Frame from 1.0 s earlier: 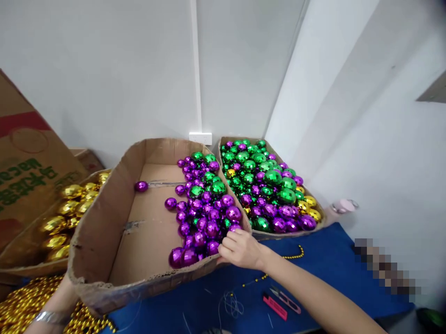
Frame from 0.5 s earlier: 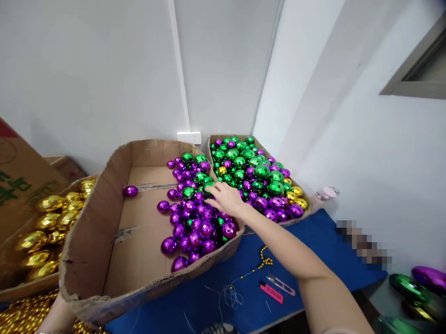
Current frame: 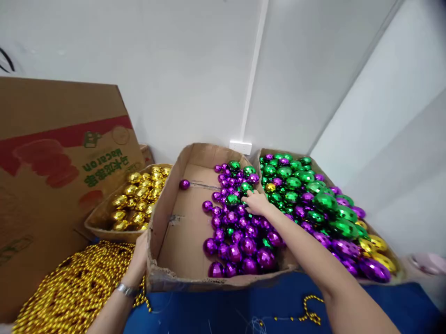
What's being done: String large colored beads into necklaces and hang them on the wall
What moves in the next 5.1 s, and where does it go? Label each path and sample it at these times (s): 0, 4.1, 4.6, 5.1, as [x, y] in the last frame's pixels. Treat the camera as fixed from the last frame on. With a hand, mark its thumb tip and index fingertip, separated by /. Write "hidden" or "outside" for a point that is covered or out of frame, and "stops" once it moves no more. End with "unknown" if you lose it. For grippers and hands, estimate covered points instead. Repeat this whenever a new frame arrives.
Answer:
cardboard tray of purple and green beads: [213, 223] [173, 223] [165, 210] [167, 217]
right hand: [245, 208]/[242, 199] [245, 288]/[242, 283] [262, 237]/[258, 237] [260, 204]/[258, 207]

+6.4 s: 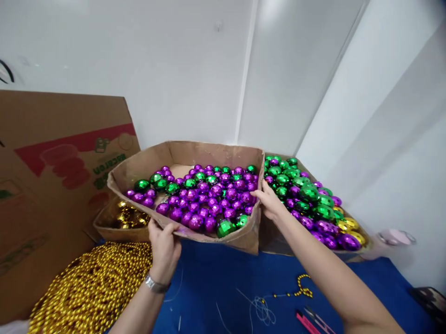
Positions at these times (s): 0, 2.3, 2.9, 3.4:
cardboard tray of purple and green beads: [192, 195] [256, 166] [252, 146] [234, 170]
left hand: [178, 223]/[163, 213] [215, 175]/[207, 175] [186, 203]/[176, 199] unknown
right hand: [253, 193]/[252, 175] [267, 184]/[273, 185] [262, 147]/[272, 142] [252, 157]/[258, 151]

